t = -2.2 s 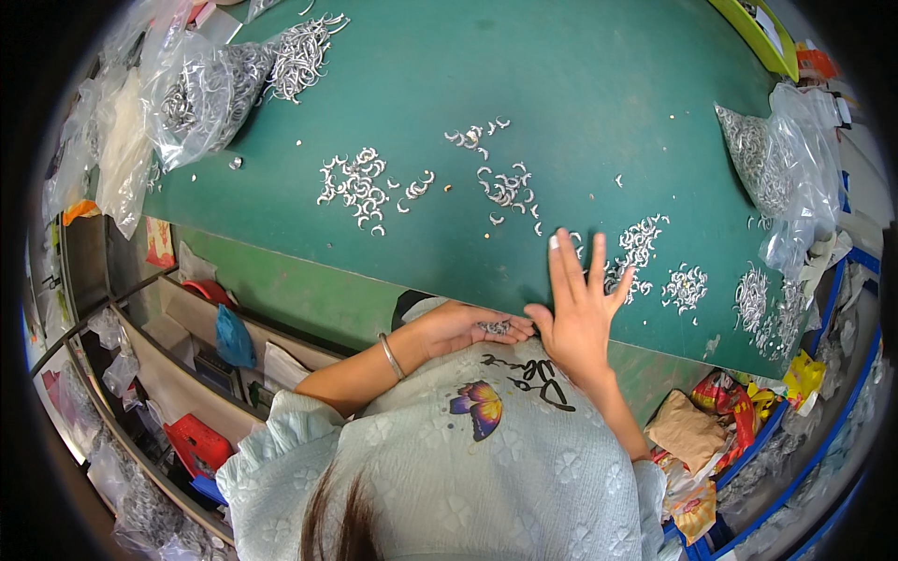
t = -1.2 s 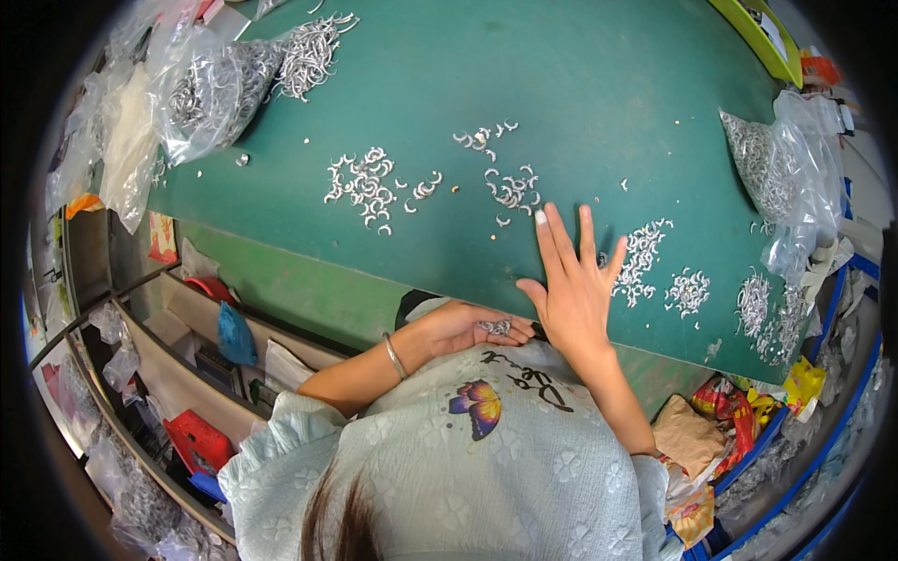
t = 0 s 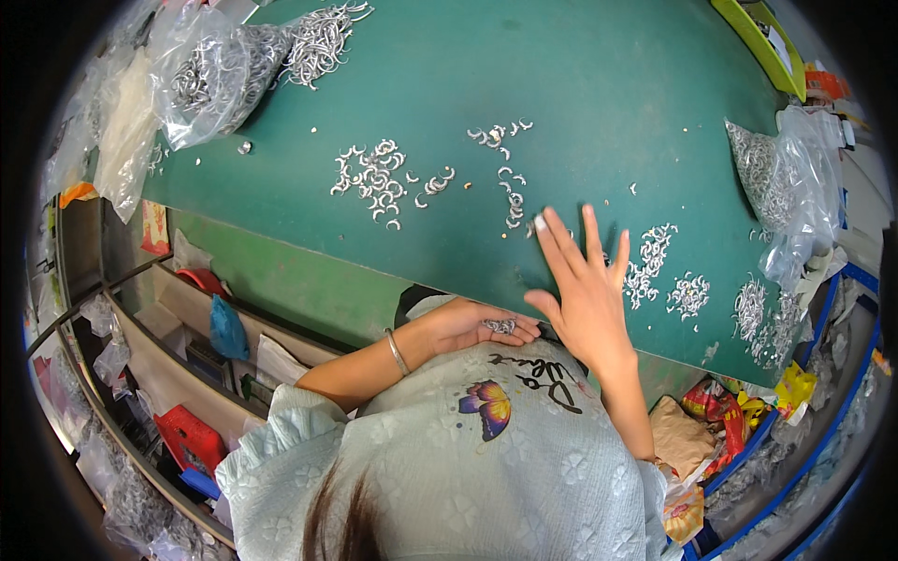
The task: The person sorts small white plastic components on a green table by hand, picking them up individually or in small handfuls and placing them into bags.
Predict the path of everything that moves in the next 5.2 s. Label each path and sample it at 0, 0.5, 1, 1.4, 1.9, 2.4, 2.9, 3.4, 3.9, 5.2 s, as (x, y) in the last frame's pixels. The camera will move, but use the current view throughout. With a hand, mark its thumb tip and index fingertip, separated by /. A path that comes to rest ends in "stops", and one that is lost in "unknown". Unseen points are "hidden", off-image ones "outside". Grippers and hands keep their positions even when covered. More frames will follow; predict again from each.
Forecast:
left hand: (518, 313)/(532, 311) (517, 311)/(531, 306) (518, 309)/(534, 315) (517, 309)/(534, 315) (520, 312)/(534, 309) (518, 310)/(533, 313) (519, 310)/(534, 317) (520, 309)/(535, 317) (520, 309)/(537, 315) (501, 271)/(534, 292)
right hand: (526, 293)/(542, 225) (524, 332)/(543, 268) (536, 333)/(567, 288) (537, 334)/(567, 287) (528, 321)/(558, 263) (545, 324)/(574, 282) (566, 311)/(583, 282) (577, 293)/(587, 286) (561, 308)/(566, 283) (508, 369)/(499, 334)

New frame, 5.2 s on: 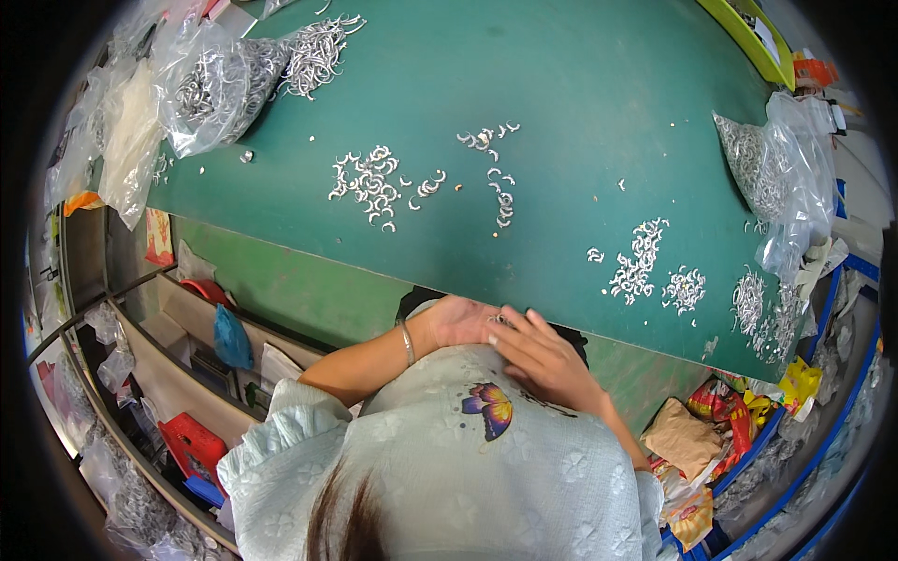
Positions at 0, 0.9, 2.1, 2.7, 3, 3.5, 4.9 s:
loose cluster of curved white components: (502, 199) (524, 223) hidden hidden hidden hidden hidden
left hand: (496, 272)/(530, 292) (503, 320)/(521, 304) (505, 286)/(521, 294) (504, 288)/(522, 317) (507, 288)/(525, 312) (507, 283)/(527, 304) (508, 286)/(524, 293)
right hand: (505, 367)/(494, 332) (511, 289)/(530, 228) (513, 356)/(510, 315) (478, 256)/(497, 183) (527, 283)/(561, 220) (513, 285)/(540, 222) (504, 330)/(516, 265)

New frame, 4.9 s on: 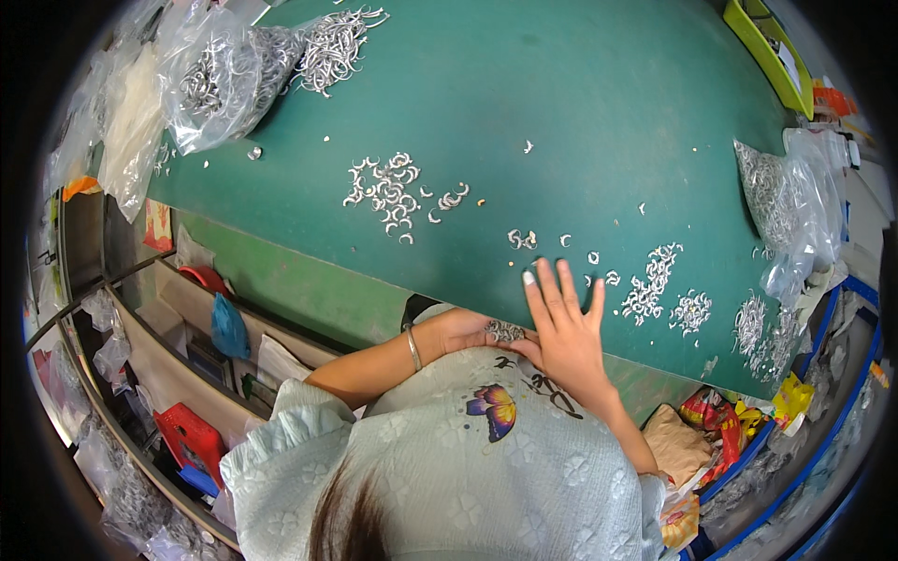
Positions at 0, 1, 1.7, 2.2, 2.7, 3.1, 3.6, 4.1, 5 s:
handful of small curved white components: (505, 331) (506, 330) (503, 329) (505, 328) (503, 330) (503, 329) (506, 330) (487, 334) (447, 341)
small white plastic piece: (530, 240) (530, 240) (530, 240) (555, 194) (518, 152) stops
left hand: (518, 298)/(533, 304) (520, 300)/(540, 324) (519, 293)/(541, 319) (518, 295)/(541, 323) (514, 289)/(532, 304) (517, 294)/(540, 322) (522, 297)/(544, 321) (503, 301)/(518, 302) (457, 302)/(468, 329)
right hand: (514, 343)/(530, 280) (559, 321)/(596, 269) (536, 282)/(542, 229) (559, 207)/(565, 191) (516, 333)/(504, 283) (526, 222)/(533, 166) (564, 338)/(586, 284) (469, 325)/(482, 258) (514, 286)/(516, 241)

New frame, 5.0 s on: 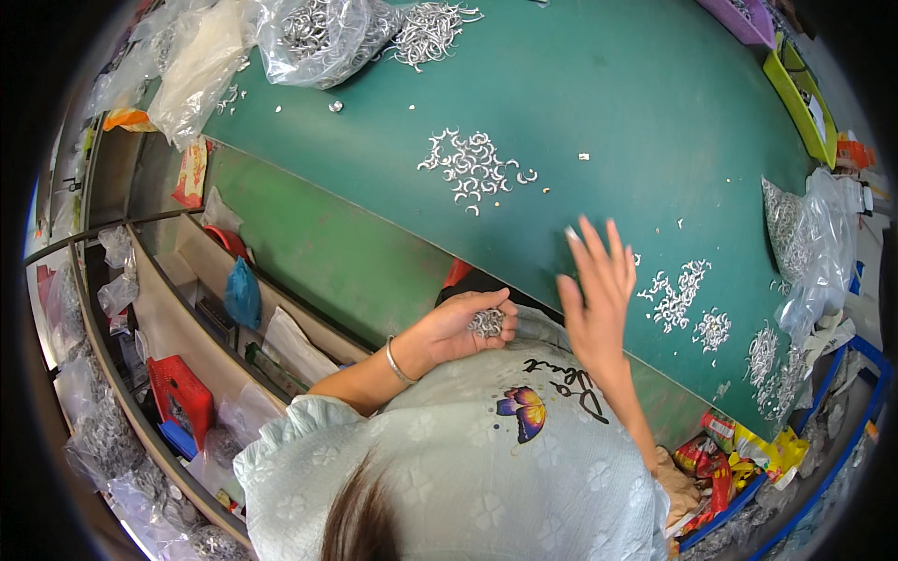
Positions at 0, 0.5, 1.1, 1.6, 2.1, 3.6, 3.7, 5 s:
handful of small curved white components: (487, 323) (475, 323) (486, 314) (493, 287) (498, 271) (443, 206) (441, 207) outside
small white plastic piece: (584, 156) (584, 156) (614, 187) (667, 190) hidden hidden hidden hidden
left hand: (502, 286)/(510, 314) (497, 283)/(486, 319) (510, 277)/(496, 314) (512, 252)/(495, 288) (515, 236)/(502, 270) (438, 158)/(447, 174) (436, 156)/(443, 172) outside
right hand: (563, 276)/(572, 233) (581, 214)/(599, 175) (612, 185)/(602, 182) (673, 186)/(660, 181) unknown

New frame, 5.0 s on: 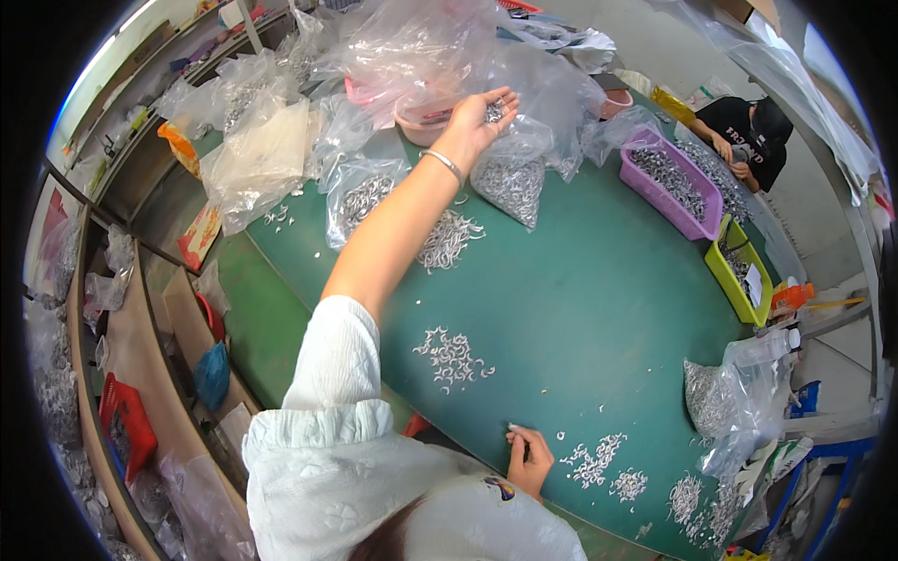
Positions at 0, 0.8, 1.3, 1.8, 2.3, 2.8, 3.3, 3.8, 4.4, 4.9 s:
large pile of curved white components: (593, 460) (593, 460) (593, 460) (599, 458) (611, 467) (601, 469) (587, 467) stops
small pile of curved white components: (629, 485) (629, 485) (629, 485) (612, 470) hidden hidden hidden hidden hidden hidden
left hand: (496, 92)/(506, 92) (534, 308)/(552, 287) (542, 432)/(556, 420) (567, 416)/(600, 407) (577, 466)/(608, 450) (560, 489)/(563, 514) (562, 477)/(586, 496) (564, 481)/(582, 499) (557, 488)/(567, 503) (555, 483)/(569, 512)
right hand: (518, 435)/(514, 427) (529, 463)/(528, 453) (624, 494)/(650, 482) (613, 469)/(632, 444) (611, 469)/(617, 442) (599, 498)/(619, 472) (551, 529)/(571, 502) (585, 473)/(597, 463) (491, 374)/(494, 350) (620, 447)/(616, 423)

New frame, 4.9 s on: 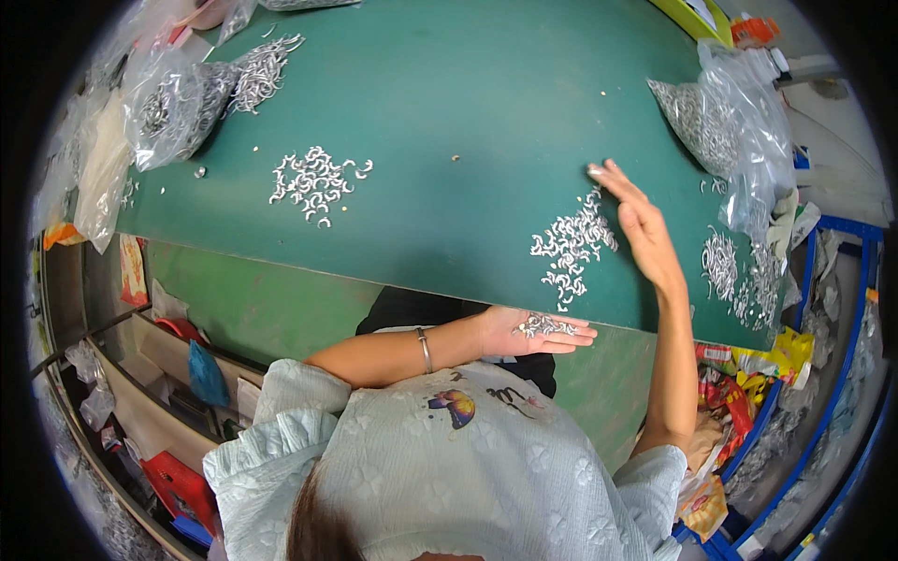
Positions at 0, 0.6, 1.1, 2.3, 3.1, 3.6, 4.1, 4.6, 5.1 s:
large pile of curved white components: (572, 245) (560, 267) (556, 253) (542, 294) (522, 326) (541, 327) (534, 324) (518, 344) (742, 68)
left hand: (550, 287)/(584, 319) (543, 276)/(579, 288) (534, 276)/(563, 290) (545, 285)/(571, 304) (543, 294)/(567, 318) (539, 287)/(575, 323) (543, 291)/(561, 306) (532, 309)/(544, 327) (734, 56)/(740, 69)
right hand: (609, 205)/(589, 176) (572, 328)/(574, 285) (533, 345)/(535, 294) (552, 332)/(556, 282) (534, 370)/(530, 321) (585, 231)/(589, 185) (551, 382)/(557, 342) (622, 297)/(627, 280) (621, 279)/(628, 263)

